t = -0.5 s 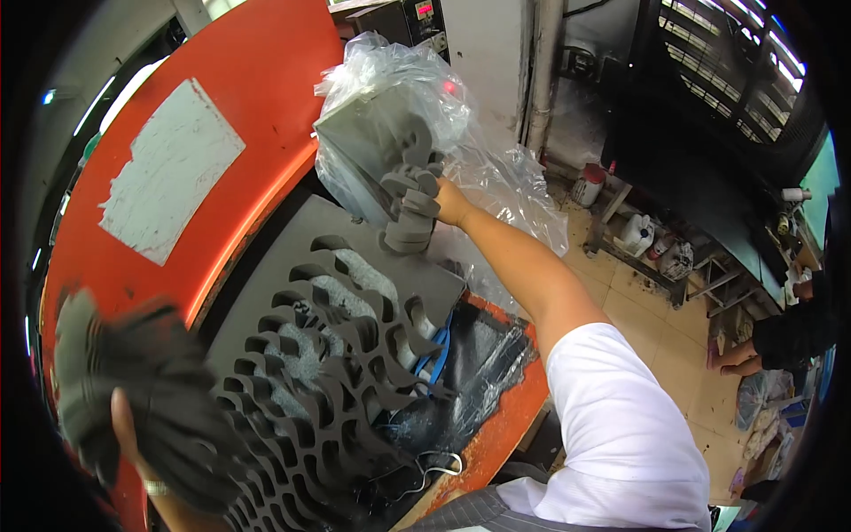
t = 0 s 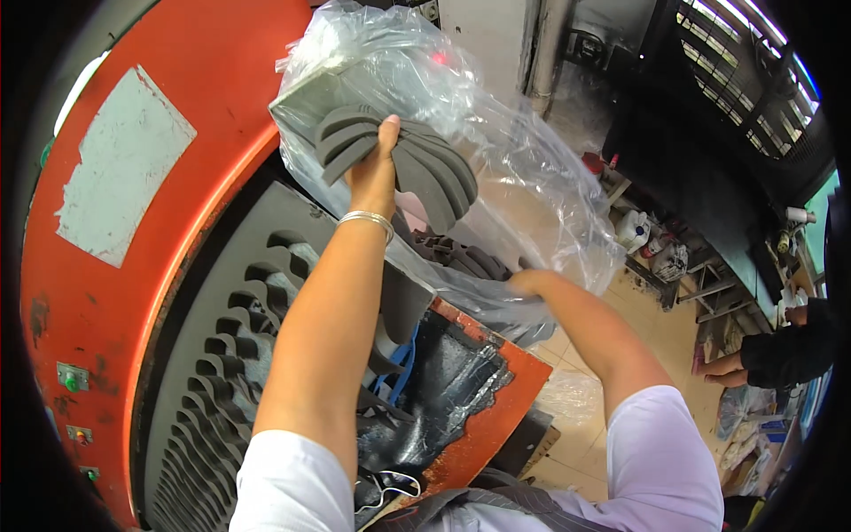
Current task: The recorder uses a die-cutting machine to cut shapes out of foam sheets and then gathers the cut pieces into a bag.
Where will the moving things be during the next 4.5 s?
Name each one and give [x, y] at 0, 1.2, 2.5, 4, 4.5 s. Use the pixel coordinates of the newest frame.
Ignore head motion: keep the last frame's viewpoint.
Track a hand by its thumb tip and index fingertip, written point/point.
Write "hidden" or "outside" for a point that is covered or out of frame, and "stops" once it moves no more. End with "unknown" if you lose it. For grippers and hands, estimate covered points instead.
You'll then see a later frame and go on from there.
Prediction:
clear plastic bag: [465, 180] [447, 222] stops
left hand: [389, 119]/[375, 123] [198, 512]/[195, 496] outside outside outside
right hand: [501, 283]/[509, 282] [212, 515]/[196, 480] outside/[182, 510] outside/[191, 531] outside/[177, 527]

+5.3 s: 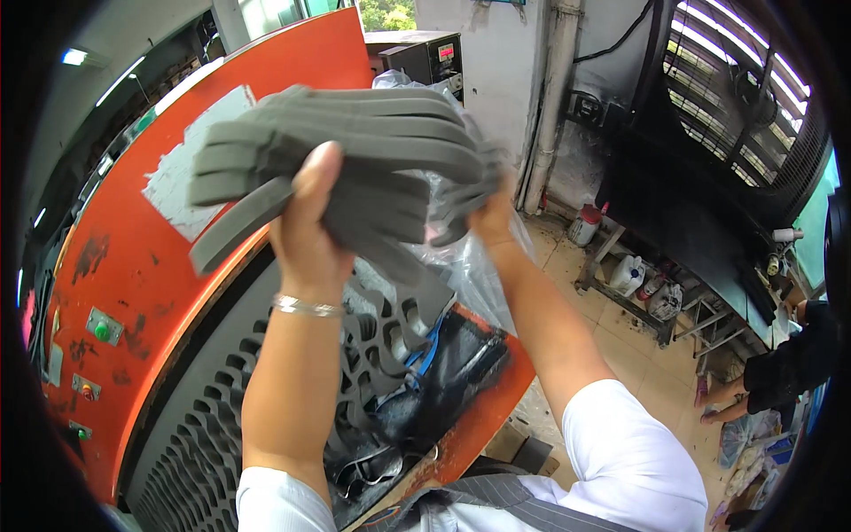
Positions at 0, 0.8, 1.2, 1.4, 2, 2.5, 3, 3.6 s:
fanned stack of gray foam pieces: [332, 166] [408, 218] hidden hidden hidden hidden hidden hidden
clear plastic bag: [459, 239] [466, 207] [465, 218] [477, 222] [371, 376] [189, 507] stops
gray foam sheet with cutouts: [239, 406] [239, 406] [239, 406] [239, 406] [239, 406] [261, 456] [262, 448] [264, 445]
curved metal cutting die: [370, 471] [370, 471] [370, 471] [370, 471] [370, 471] [390, 488] [339, 528] [321, 528]
left hand: [288, 170]/[303, 153] [436, 205]/[383, 216] [440, 219]/[424, 227] [441, 217]/[417, 237] [353, 449]/[349, 431] [183, 465]/[191, 469] [165, 445]/[177, 440] [168, 444]/[174, 443]
right hand: [462, 187]/[470, 170] [540, 285]/[530, 263] [553, 252]/[538, 212] [570, 256]/[558, 229] [514, 370]/[507, 354] [407, 505]/[392, 476] outside/[352, 521] outside/[331, 521]

